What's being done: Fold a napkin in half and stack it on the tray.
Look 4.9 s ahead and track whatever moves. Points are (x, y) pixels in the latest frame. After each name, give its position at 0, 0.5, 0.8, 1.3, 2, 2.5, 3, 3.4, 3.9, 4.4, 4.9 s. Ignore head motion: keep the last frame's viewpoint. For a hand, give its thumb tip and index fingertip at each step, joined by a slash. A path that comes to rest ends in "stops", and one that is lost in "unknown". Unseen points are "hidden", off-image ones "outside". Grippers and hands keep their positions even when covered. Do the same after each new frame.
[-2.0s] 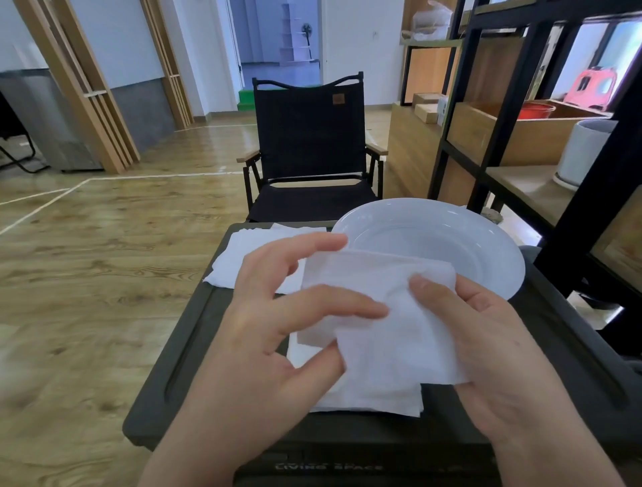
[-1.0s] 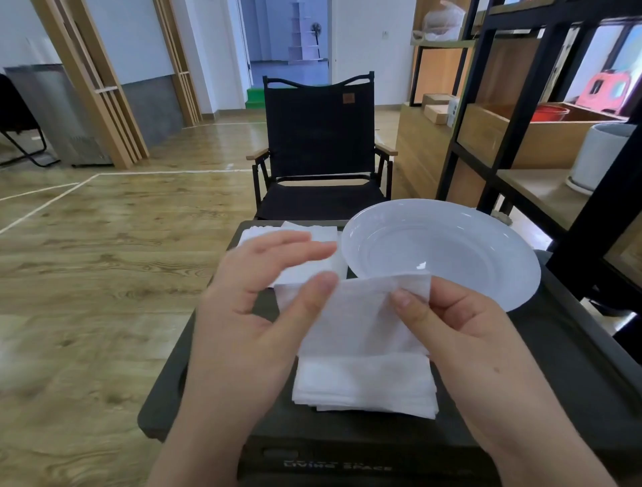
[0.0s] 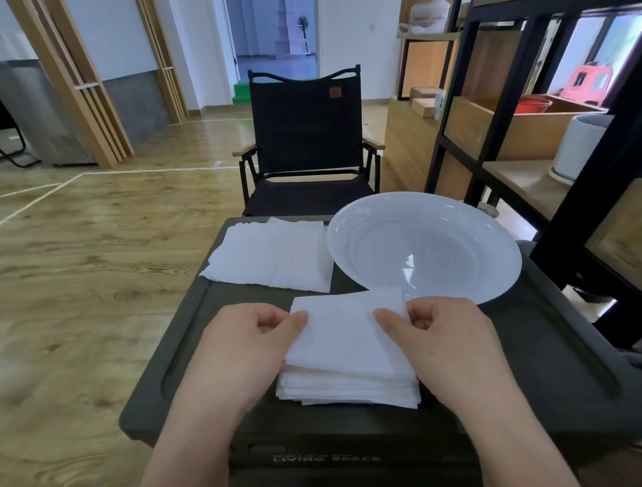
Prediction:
white paper napkin: (349, 333) (347, 353) (347, 353) (347, 353) (347, 353) (347, 353) hidden hidden hidden hidden hidden
white paper napkin: (271, 255) (271, 255) (284, 240) hidden (323, 325) hidden (345, 324) (343, 341) (357, 338) stops
white paper napkin: hidden hidden hidden hidden (268, 249) (268, 249) (268, 249) (268, 249) (268, 249) (273, 241) (317, 255)
left hand: (301, 307)/(306, 333) (288, 278)/(287, 259) (320, 279)/(318, 281) (260, 236)/(276, 225) (328, 306)/(322, 271) (318, 307)/(325, 295) (316, 294)/(331, 309) (298, 314)/(270, 358) (311, 272)/(315, 258) (315, 257)/(315, 264) (254, 215)/(287, 224)
right hand: (377, 307)/(406, 348) (387, 267)/(433, 245) (401, 266)/(437, 241) (348, 300)/(402, 195) (354, 308)/(371, 241) (360, 329)/(375, 243) (381, 291)/(368, 305) (371, 316)/(402, 342) (401, 276)/(422, 302) (409, 273)/(425, 299) (323, 318)/(364, 216)

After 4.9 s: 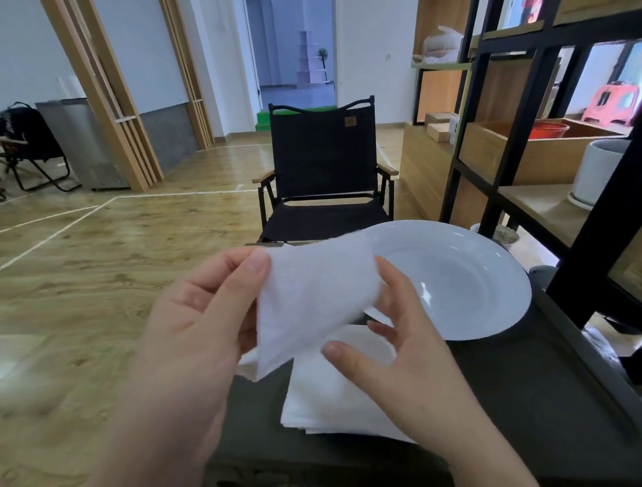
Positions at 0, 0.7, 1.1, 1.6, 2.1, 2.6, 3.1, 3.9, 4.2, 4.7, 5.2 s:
white paper napkin: (313, 296) (349, 354) (344, 356) (351, 345) (354, 369) (354, 369) (354, 369) hidden hidden hidden hidden
white paper napkin: hidden (279, 279) (279, 279) (279, 279) (279, 279) (279, 272) (336, 323) (353, 353) (350, 357) (343, 341) (349, 371)
left hand: (260, 258)/(290, 265) (333, 337)/(327, 297) (328, 319)/(322, 309) (309, 311)/(326, 322) (288, 313)/(274, 305) (332, 300)/(331, 302) (308, 285)/(306, 294) (343, 333)/(341, 301) (338, 333)/(337, 316) (312, 313)/(315, 349) (277, 317)/(269, 344)
right hand: (322, 350)/(363, 254) (370, 315)/(363, 286) (363, 344)/(365, 320) (385, 327)/(389, 302) (407, 320)/(434, 293) (415, 300)/(434, 280) (339, 366)/(354, 277) (365, 337)/(398, 253) (386, 345)/(381, 302) (391, 310)/(369, 319) (390, 330)/(407, 346)

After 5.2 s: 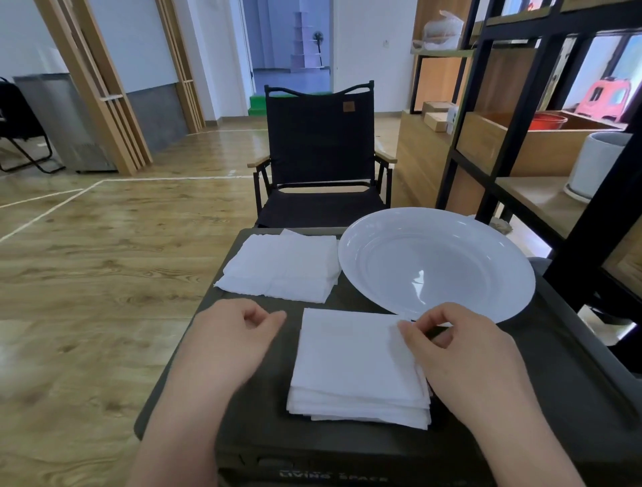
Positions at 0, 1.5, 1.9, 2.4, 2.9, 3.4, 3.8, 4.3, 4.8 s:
white paper napkin: (281, 265) (281, 265) (281, 265) (313, 215) (352, 326) (367, 324) (358, 335) (359, 351) (359, 356)
white paper napkin: hidden hidden hidden (307, 265) (307, 265) (307, 265) (307, 265) (307, 265) (283, 265)
left hand: (280, 305)/(272, 332) (301, 259)/(298, 262) (338, 273)/(336, 256) (297, 207)/(307, 216) (290, 257)/(297, 231) (343, 327)/(343, 310) (314, 305)/(317, 328) (305, 308)/(310, 319) (294, 281)/(296, 283)
right hand: (398, 318)/(415, 335) (416, 296)/(424, 306) (417, 296)/(421, 305) (411, 294)/(416, 288) (371, 324)/(417, 234) (363, 337)/(383, 270) (393, 314)/(376, 338) (392, 339)/(415, 349) (394, 313)/(418, 312)

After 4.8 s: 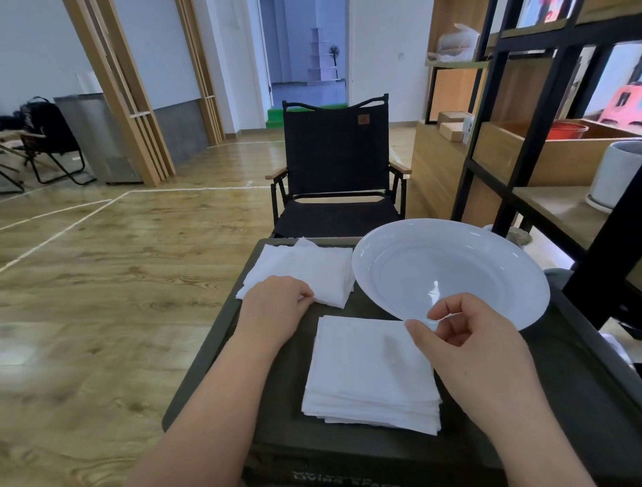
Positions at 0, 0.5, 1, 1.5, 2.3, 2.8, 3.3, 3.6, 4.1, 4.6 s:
white paper napkin: (299, 273) (346, 337) (357, 348) (374, 324) (372, 363) (372, 363) (372, 363) (372, 363) (372, 363) hidden
white paper napkin: hidden (293, 271) (293, 271) (293, 271) (293, 271) (306, 271) (300, 290) (295, 294) (338, 272) (384, 329)
left hand: (309, 289)/(311, 290) (296, 276)/(311, 287) (333, 322)/(333, 303) (352, 315)/(345, 304) (291, 288)/(303, 262) (274, 276)/(286, 276) (263, 308)/(293, 301) (240, 311)/(260, 302) (292, 252)/(316, 242) (340, 265)/(309, 231)
right hand: (405, 321)/(429, 320) (372, 324)/(394, 274) (383, 322)/(393, 275) (413, 320)/(395, 297) (401, 317)/(437, 282) (407, 311)/(438, 279) (410, 309)/(434, 281) (411, 306)/(433, 278) (352, 341)/(377, 259) (397, 310)/(369, 322)

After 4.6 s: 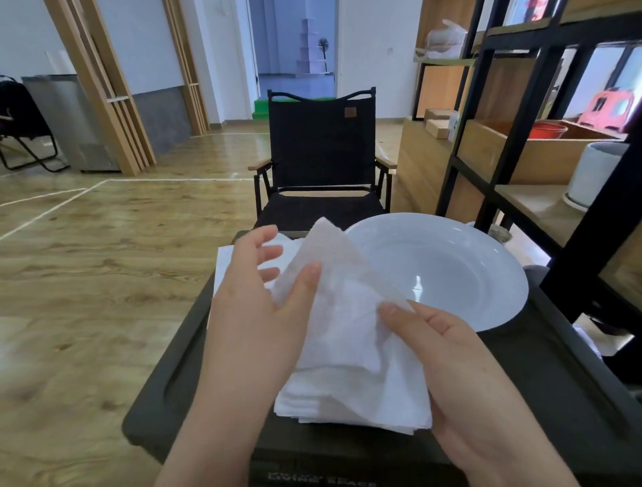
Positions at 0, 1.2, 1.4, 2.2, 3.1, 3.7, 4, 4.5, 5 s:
white paper napkin: (351, 326) (343, 329) (344, 327) (362, 313) (349, 353) (349, 353) (349, 353) hidden hidden
white paper napkin: (229, 271) (229, 271) (229, 271) (229, 271) (268, 299) (324, 315) (308, 341) (344, 372) (362, 309)
left hand: (316, 257)/(284, 220) (342, 311)/(340, 280) (339, 311)/(341, 274) (304, 294)/(317, 324) (241, 314)/(243, 312) (297, 266)/(310, 261) (325, 298)/(335, 289) (294, 262)/(331, 274) (343, 304)/(341, 247)
right hand: (375, 305)/(345, 318) (375, 322)/(382, 276) (377, 319)/(384, 277) (394, 312)/(378, 326) (414, 301)/(428, 310) (348, 352)/(413, 213) (303, 412)/(329, 263) (357, 346)/(337, 320) (427, 271)/(442, 222)

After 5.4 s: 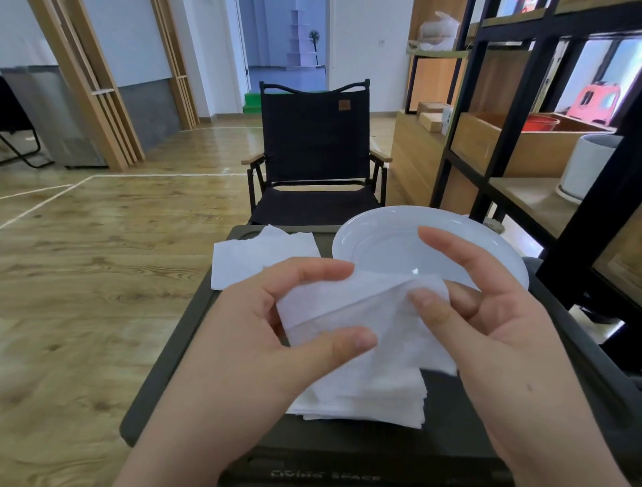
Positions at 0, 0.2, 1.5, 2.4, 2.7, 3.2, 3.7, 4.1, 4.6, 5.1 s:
white paper napkin: (366, 321) (361, 320) (352, 349) (365, 355) (365, 355) hidden hidden hidden hidden hidden
white paper napkin: (263, 255) (263, 255) (263, 255) (297, 251) hidden (383, 318) (384, 324) (366, 319) (388, 344) (349, 320)
left hand: (378, 355)/(354, 267) (378, 330)/(354, 275) (322, 317)/(305, 338) (233, 246)/(243, 224) (286, 239)/(273, 196) (323, 266)/(299, 222) (317, 275)/(361, 291) (308, 311)/(357, 294) (331, 310)/(343, 298) (301, 282)/(324, 290)
right hand: (416, 293)/(422, 226) (421, 309)/(427, 223) (383, 327)/(404, 291) (376, 300)/(386, 278) (337, 304)/(373, 237) (393, 312)/(364, 294) (397, 315)/(401, 257) (417, 304)/(390, 271) (407, 321)/(402, 310) (382, 305)/(369, 306)

